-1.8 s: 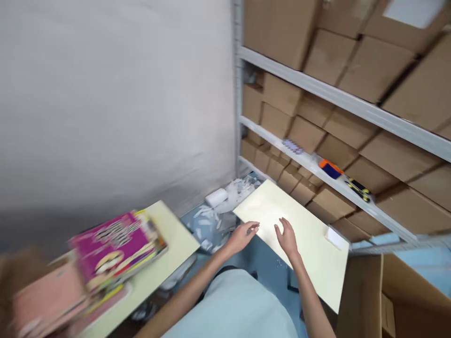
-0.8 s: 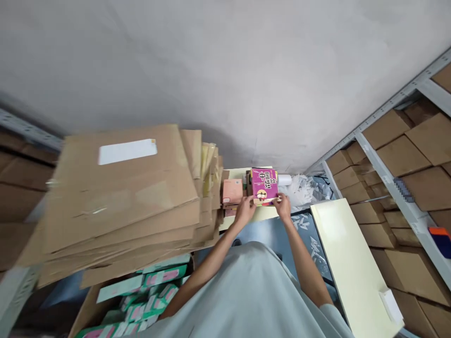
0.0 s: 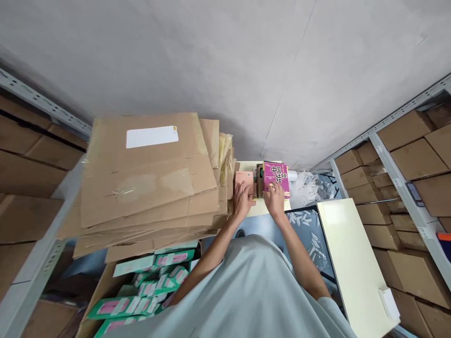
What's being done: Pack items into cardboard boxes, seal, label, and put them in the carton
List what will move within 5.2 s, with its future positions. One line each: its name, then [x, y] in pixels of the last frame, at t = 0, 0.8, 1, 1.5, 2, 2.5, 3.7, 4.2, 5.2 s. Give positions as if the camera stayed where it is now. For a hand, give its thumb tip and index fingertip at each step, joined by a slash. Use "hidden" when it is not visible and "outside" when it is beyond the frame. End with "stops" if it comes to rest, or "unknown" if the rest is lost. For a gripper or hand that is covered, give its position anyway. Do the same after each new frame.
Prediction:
small pink booklet with colorful cover: [244, 180] [252, 182] [279, 183] [350, 225] [375, 239] [385, 224] [403, 234] [401, 238] [402, 241]
left hand: [251, 195]/[252, 185] [253, 186]/[251, 177] [281, 188]/[272, 176] [361, 226]/[348, 222] [393, 238]/[378, 235] [395, 220]/[386, 220] [408, 228]/[396, 225] [407, 230]/[396, 228] [409, 230]/[404, 230]
right hand: [266, 191]/[265, 186] [271, 194]/[269, 191] [291, 195]/[288, 191] [370, 232]/[360, 227] [391, 251]/[387, 248] [396, 230]/[397, 231] [426, 244]/[414, 242] [424, 249]/[413, 247] [423, 249]/[419, 248]

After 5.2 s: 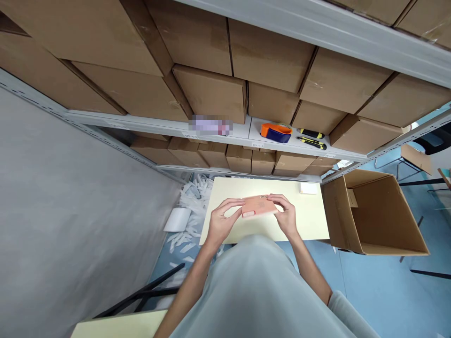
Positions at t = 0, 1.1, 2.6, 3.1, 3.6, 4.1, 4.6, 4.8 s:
small pink booklet with colorful cover: [259, 206] [254, 202] [255, 200] [258, 199] [259, 198] [253, 196] [260, 196] [260, 199]
left hand: [243, 207]/[244, 206] [239, 202]/[244, 201] [234, 206]/[231, 199] [242, 205]/[240, 198] [241, 202]/[243, 197] [250, 206]/[247, 201] [255, 210]/[254, 200] [245, 203]/[244, 199]
right hand: [268, 203]/[267, 201] [270, 197]/[263, 203] [262, 202]/[258, 201] [265, 201]/[260, 199] [267, 201]/[262, 199] [267, 200]/[266, 194] [265, 201]/[260, 200] [267, 202]/[262, 202]

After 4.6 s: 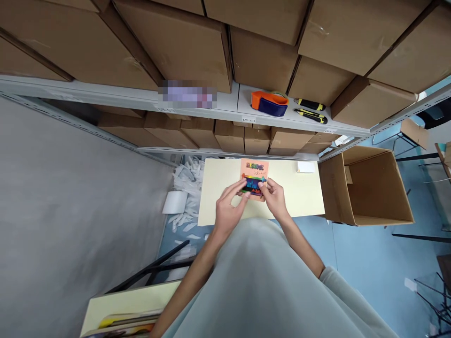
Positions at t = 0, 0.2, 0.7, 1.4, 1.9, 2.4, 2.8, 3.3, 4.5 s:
left hand: [248, 193]/[247, 182] [236, 186]/[236, 181] [244, 189]/[243, 186] [250, 191]/[248, 187] [242, 186]/[239, 178] [247, 188]/[247, 188] [241, 186]/[239, 187] [255, 193]/[255, 190] [240, 187]/[237, 185]
right hand: [259, 182]/[253, 182] [261, 184]/[256, 183] [264, 185]/[260, 189] [248, 191]/[250, 179] [263, 183]/[257, 181] [261, 184]/[255, 183] [264, 178]/[264, 172] [254, 184]/[250, 183] [260, 185]/[257, 184]

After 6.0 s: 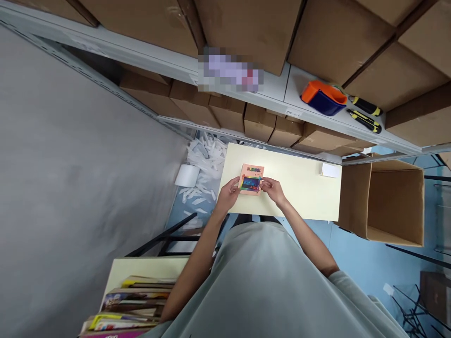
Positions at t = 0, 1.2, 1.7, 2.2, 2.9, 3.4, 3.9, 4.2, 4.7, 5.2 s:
small pink booklet with colorful cover: [251, 179] [241, 156] stops
white foam wrap sheet on a roll: [187, 176] [187, 176] [187, 176] [187, 176] [187, 176] [187, 176] [187, 176] [198, 184] [189, 187] [167, 189]
left hand: [241, 189]/[241, 178] [239, 209]/[236, 201] [246, 227]/[242, 218] [211, 233]/[208, 224] [184, 202]/[183, 200] [209, 194]/[209, 195] unknown
right hand: [260, 186]/[259, 180] [265, 203]/[264, 200] [264, 213]/[261, 209] [228, 214]/[230, 209] [193, 185]/[194, 184] [215, 174]/[216, 173] [222, 174]/[221, 170] [223, 173]/[222, 169] [215, 176]/[217, 177] [185, 178]/[190, 177]

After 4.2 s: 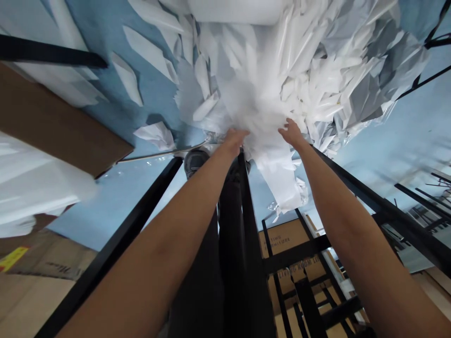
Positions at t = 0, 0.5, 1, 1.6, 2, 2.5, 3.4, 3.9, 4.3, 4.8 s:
white foam wrap sheet on a roll: [257, 108] [276, 104] hidden hidden hidden hidden outside outside outside outside
left hand: [251, 132]/[242, 128] [249, 134]/[244, 138] [245, 141]/[249, 145] unknown
right hand: [278, 129]/[282, 119] [281, 133]/[281, 138] [423, 131]/[415, 174] unknown

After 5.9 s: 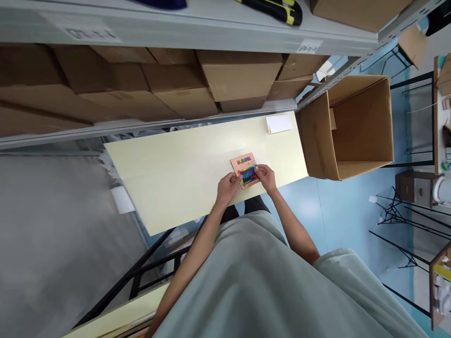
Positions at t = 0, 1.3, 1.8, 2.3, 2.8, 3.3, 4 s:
small pink booklet with colorful cover: [245, 170] [255, 162] [239, 163] [235, 167] [232, 171] stops
white foam wrap sheet on a roll: [201, 191] [233, 182] [233, 173] [229, 171] [226, 175] stops
yellow and black utility knife: [275, 8] [275, 8] [275, 8] [275, 8] [275, 8] [275, 8] [256, 17]
left hand: [241, 175]/[239, 179] [258, 170]/[258, 166] [232, 170]/[232, 175] [222, 172]/[224, 173] [222, 156]/[219, 154] [243, 70]/[245, 60] [223, 84]/[228, 75]
right hand: [254, 167]/[256, 167] [265, 165]/[265, 166] [242, 181]/[237, 180] [246, 171]/[243, 167] [261, 152]/[259, 149] [280, 43]/[271, 29] [271, 44]/[267, 21]

